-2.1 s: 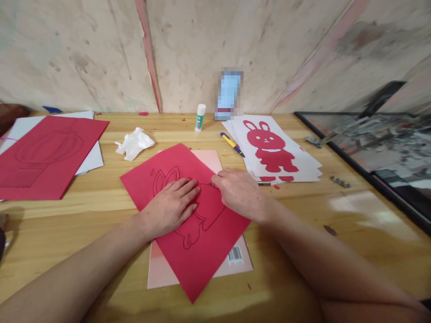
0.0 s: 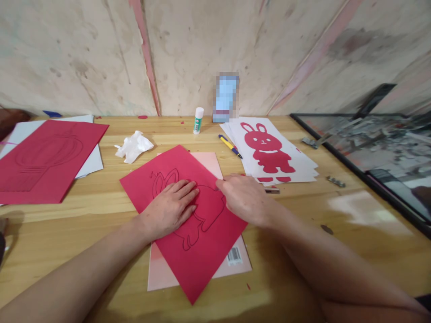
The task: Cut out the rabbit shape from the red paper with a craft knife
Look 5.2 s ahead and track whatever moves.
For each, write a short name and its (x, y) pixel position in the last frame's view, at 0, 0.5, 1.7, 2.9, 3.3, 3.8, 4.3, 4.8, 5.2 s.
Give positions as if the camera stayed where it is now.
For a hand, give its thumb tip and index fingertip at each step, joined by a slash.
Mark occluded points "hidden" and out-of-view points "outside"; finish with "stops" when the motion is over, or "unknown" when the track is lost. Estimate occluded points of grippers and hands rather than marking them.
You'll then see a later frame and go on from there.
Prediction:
left hand: (195, 206)/(199, 191) (196, 207)/(200, 192) (192, 210)/(205, 200) (192, 210)/(206, 199) (192, 210)/(206, 200) (197, 210)/(208, 198) (208, 209)/(213, 193) stops

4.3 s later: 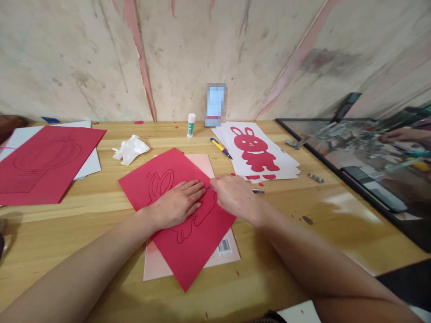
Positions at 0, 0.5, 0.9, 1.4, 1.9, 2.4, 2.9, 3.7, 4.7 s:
slim metal craft knife: (236, 189) (237, 191) (238, 192) (239, 192) (238, 179) (235, 176) (234, 176) (234, 176) (236, 179)

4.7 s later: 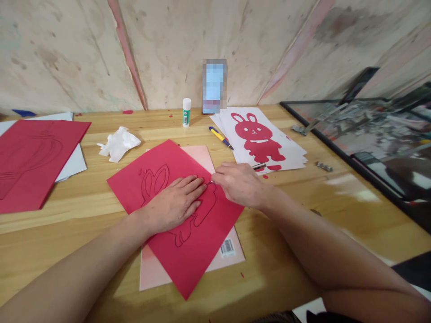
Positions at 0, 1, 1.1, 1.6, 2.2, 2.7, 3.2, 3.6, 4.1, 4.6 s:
slim metal craft knife: (238, 173) (239, 172) (238, 174) (238, 175) (236, 171) (232, 167) (231, 167) (233, 166) (236, 168) (239, 171)
right hand: (222, 179)/(216, 184) (222, 179)/(215, 183) (222, 180)/(215, 184) (221, 182)/(215, 185) (223, 179)/(215, 185) (223, 175)/(216, 182) (224, 175)/(217, 182) (222, 176)/(215, 180) (222, 177)/(214, 179) (221, 174)/(218, 174)

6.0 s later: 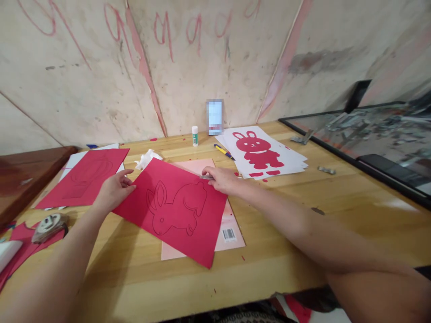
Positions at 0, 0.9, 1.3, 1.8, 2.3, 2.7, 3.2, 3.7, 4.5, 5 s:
slim metal craft knife: (221, 179) (212, 170) (213, 171) (213, 171) (214, 172) (214, 172) (215, 173) (216, 174) (219, 176) (219, 178)
left hand: (136, 185)/(132, 172) (195, 201)/(200, 191) stops
right hand: (209, 182)/(202, 175) (198, 179)/(198, 184) (201, 178)/(199, 185) (203, 178)/(200, 185) (204, 179)/(200, 185) (204, 178)/(201, 184) (204, 179)/(201, 185) (205, 180)/(202, 186) stops

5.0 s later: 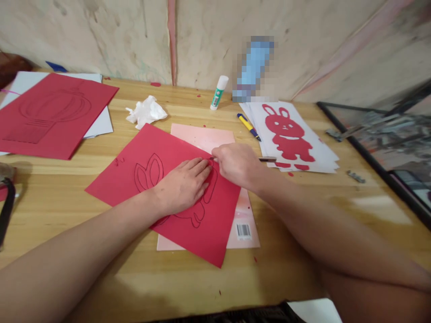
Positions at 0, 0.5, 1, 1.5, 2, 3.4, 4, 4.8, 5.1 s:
red paper with rabbit outline: (172, 187) (172, 187) (172, 187) (172, 187) (172, 187) (175, 186) (186, 204) stops
slim metal craft knife: (243, 159) (243, 161) (245, 163) (245, 166) (247, 167) (253, 160) (241, 143) (232, 155) (234, 155)
left hand: (209, 183)/(213, 168) (208, 182)/(211, 167) (208, 183)/(211, 167) (208, 183)/(211, 166) (208, 182)/(211, 166) (153, 144)/(148, 127) (188, 165)/(197, 156) (189, 171)/(203, 163) (190, 170)/(202, 163)
right hand: (219, 159)/(216, 161) (219, 159)/(214, 159) (221, 161)/(215, 162) (219, 160)/(217, 162) (221, 161)/(219, 164) (237, 162)/(228, 163) (225, 142)/(216, 146) (213, 153)/(212, 151) (214, 151)/(208, 155)

